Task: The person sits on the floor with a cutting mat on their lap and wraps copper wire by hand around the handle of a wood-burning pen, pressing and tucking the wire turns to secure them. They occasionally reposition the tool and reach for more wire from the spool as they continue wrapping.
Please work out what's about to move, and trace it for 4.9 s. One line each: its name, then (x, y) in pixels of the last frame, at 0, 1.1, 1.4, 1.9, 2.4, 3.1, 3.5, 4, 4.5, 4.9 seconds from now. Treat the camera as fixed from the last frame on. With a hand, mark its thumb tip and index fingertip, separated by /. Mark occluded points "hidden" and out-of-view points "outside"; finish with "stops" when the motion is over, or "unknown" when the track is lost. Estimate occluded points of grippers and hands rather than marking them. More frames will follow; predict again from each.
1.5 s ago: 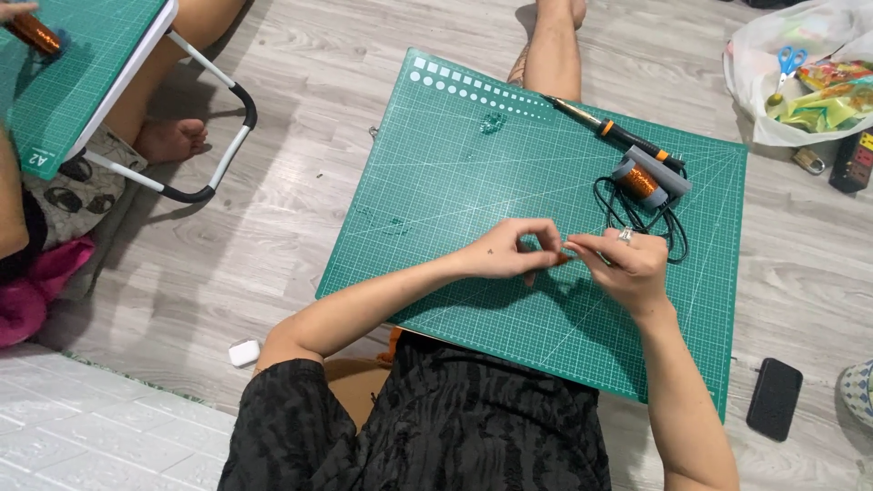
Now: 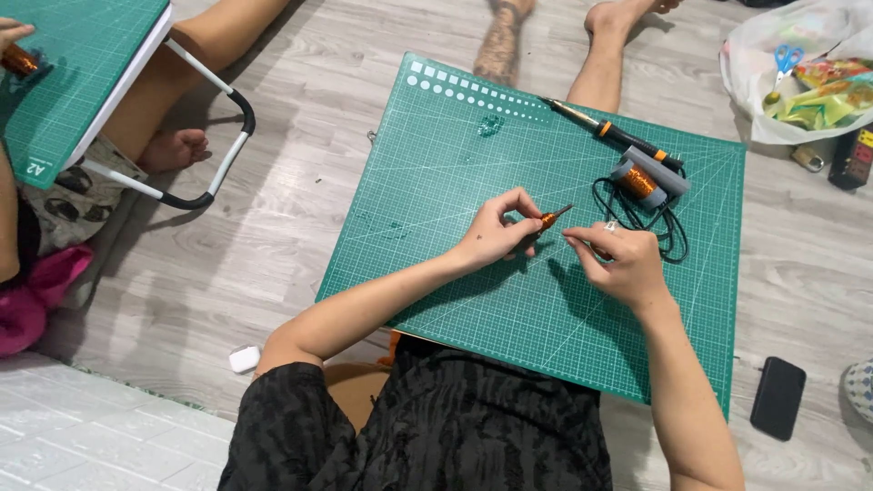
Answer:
brown pen tool wrapped with copper wire: (540, 225) (539, 225) (540, 223) (540, 224) (539, 224) (546, 232) (554, 260) stops
left hand: (537, 221)/(539, 217) (535, 222)/(540, 219) (536, 222)/(539, 218) (536, 222)/(540, 217) (535, 221)/(539, 217) (545, 227)/(551, 219) (553, 258)/(560, 251) (551, 264)/(560, 246) (551, 274)/(558, 253) (550, 273)/(554, 254)
right hand: (570, 233)/(567, 236) (563, 240)/(558, 238) (562, 241)/(558, 239) (560, 241)/(557, 239) (563, 240)/(559, 239) (559, 244)/(549, 244) (565, 255)/(563, 251) (564, 246)/(579, 239) (556, 248)/(588, 247) (556, 246)/(596, 251)

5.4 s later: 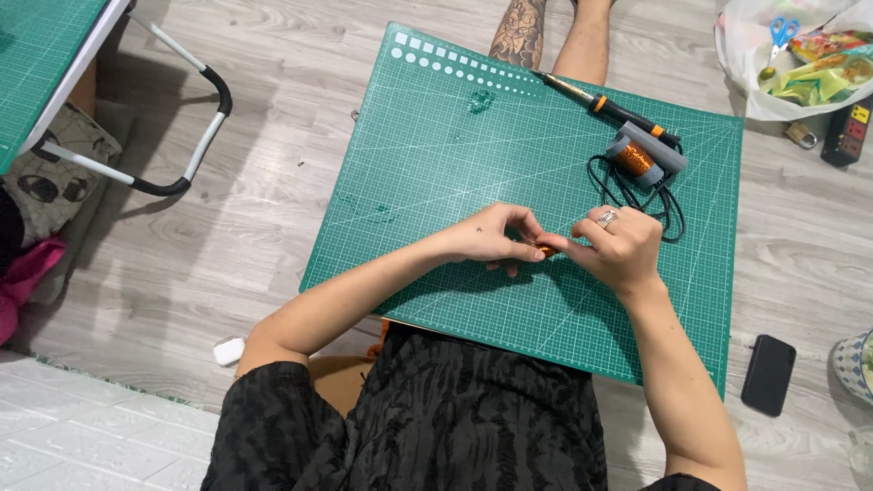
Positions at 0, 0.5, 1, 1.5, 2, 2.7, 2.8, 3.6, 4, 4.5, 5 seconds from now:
brown pen tool wrapped with copper wire: (539, 248) (538, 238) (536, 198) (552, 243) (547, 255) (525, 209) (524, 212) (507, 206) (494, 204) stops
left hand: (539, 257)/(539, 240) (541, 246)/(542, 233) (532, 198)/(535, 196) (548, 238)/(552, 210) (547, 257)/(553, 247) (530, 186)/(535, 178) (535, 193)/(539, 190) (512, 174)/(519, 178) (494, 164)/(500, 172) (489, 166)/(492, 174) (482, 169)/(485, 175)
right hand: (544, 232)/(584, 235) (554, 224)/(578, 228) (557, 219)/(555, 225) (564, 220)/(563, 220) (559, 230)/(580, 229) (565, 216)/(558, 215) (564, 217)/(556, 216) (560, 207)/(566, 187) (520, 240)/(514, 240) (498, 257)/(495, 258) (500, 257)/(503, 257)

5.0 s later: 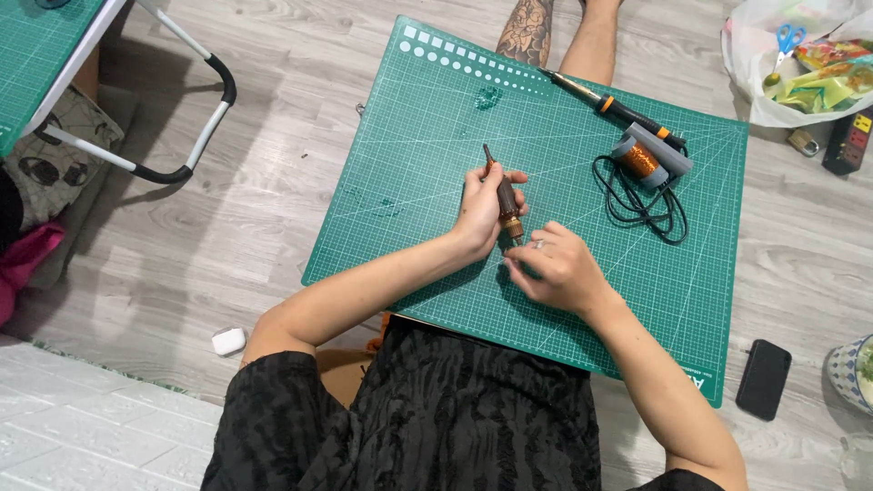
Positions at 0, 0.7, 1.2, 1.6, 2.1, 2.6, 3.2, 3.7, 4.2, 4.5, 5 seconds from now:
brown pen tool wrapped with copper wire: (506, 199) (505, 202) (504, 194) (504, 200) (498, 197) (497, 196) (498, 195) (501, 196) (504, 197) (510, 201) (525, 197)
left hand: (491, 164)/(493, 170) (501, 170)/(500, 172) (495, 161)/(497, 168) (502, 165)/(502, 170) (496, 162)/(498, 168) (497, 161)/(497, 167) (499, 163)/(498, 168) (503, 164)/(502, 167) (507, 167)/(506, 169) (516, 172)/(512, 172) (537, 193)/(536, 188)
right hand: (507, 253)/(510, 252) (555, 225)/(542, 223) (504, 259)/(500, 269) (607, 223)/(574, 222) (600, 202)/(606, 225) (624, 192)/(595, 189) (624, 194)/(604, 222) (608, 223)/(601, 242) (566, 238)/(595, 242) (567, 230)/(567, 212) (551, 214)/(545, 212)

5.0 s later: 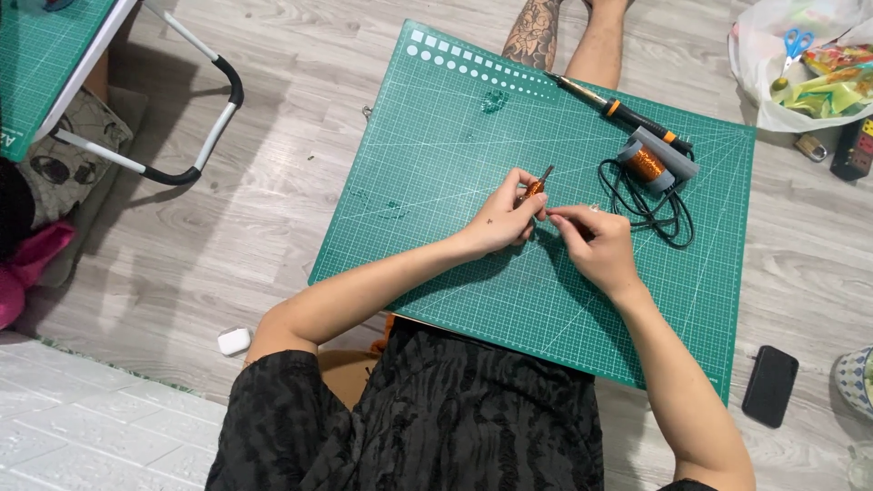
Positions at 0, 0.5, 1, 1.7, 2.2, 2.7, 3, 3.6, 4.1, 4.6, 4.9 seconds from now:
brown pen tool wrapped with copper wire: (528, 198) (554, 230) (551, 262) (535, 205) (549, 258) (546, 253) (544, 239) (550, 219) (547, 254) (540, 223) (542, 207)
left hand: (540, 194)/(539, 189) (563, 227)/(572, 223) (563, 275)/(566, 238) (554, 222)/(545, 188) (552, 270)/(564, 240) (551, 264)/(570, 185) (554, 252)/(562, 236) (557, 225)/(567, 202) (549, 264)/(555, 161) (551, 231)/(558, 217) (552, 211)/(560, 192)
right hand: (554, 216)/(547, 213) (581, 224)/(572, 223) (577, 230)/(616, 239) (576, 228)/(566, 229) (574, 226)/(572, 226) (577, 220)/(576, 222) (581, 219)/(576, 222) (576, 227)/(569, 230) (576, 228)/(577, 227) (562, 224)/(563, 230) (577, 213)/(562, 218)

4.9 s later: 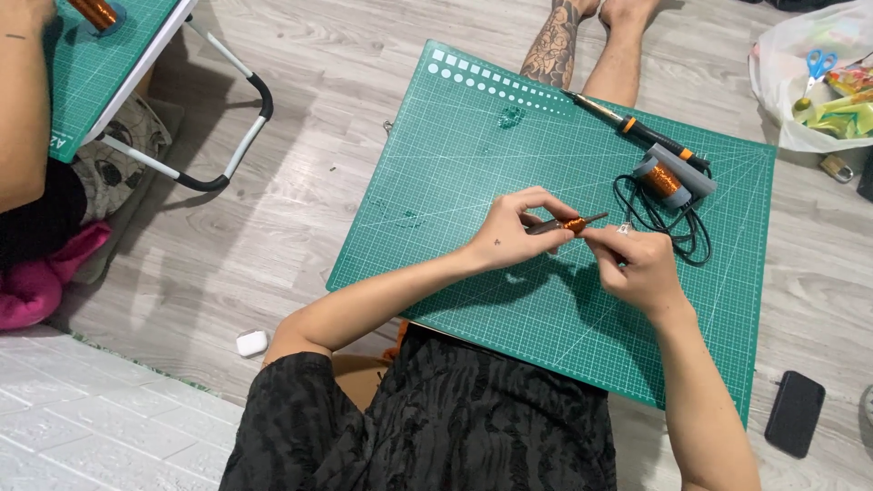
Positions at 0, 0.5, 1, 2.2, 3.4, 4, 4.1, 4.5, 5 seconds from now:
brown pen tool wrapped with copper wire: (559, 226) (568, 238) (568, 249) (563, 241) (555, 232) (551, 222) (550, 223) (554, 220) (570, 226)
left hand: (569, 231)/(577, 213) (575, 240)/(582, 227) (573, 257)/(584, 233) (571, 242)/(576, 233) (565, 243)/(569, 224) (558, 228)/(561, 216) (559, 236)/(560, 216) (565, 226)/(562, 210) (574, 225)/(576, 214)
right hand: (595, 233)/(580, 237) (594, 239)/(581, 244) (591, 242)/(582, 237) (595, 245)/(575, 244) (593, 235)/(574, 228) (594, 233)/(569, 221) (593, 232)/(566, 218) (602, 239)/(585, 221) (707, 262)/(715, 236)

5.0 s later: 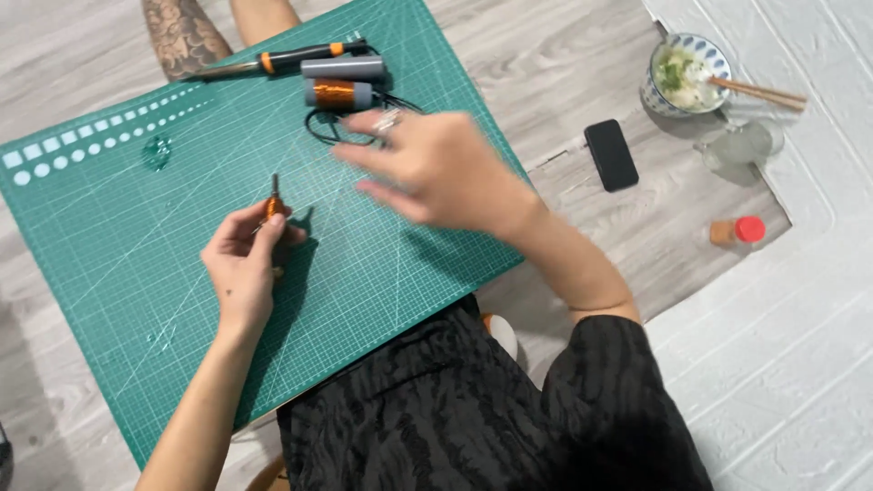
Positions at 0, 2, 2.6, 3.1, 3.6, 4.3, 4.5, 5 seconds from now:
brown pen tool wrapped with copper wire: (276, 221) (222, 232) (222, 224) (221, 220) (224, 231) (231, 235) stops
left hand: (274, 219)/(270, 204) (236, 233)/(225, 214) (235, 228)/(228, 209) (238, 225)/(233, 205) (237, 237)/(237, 218) (247, 245)/(243, 222) (247, 252)/(246, 229) (248, 248)/(247, 228)

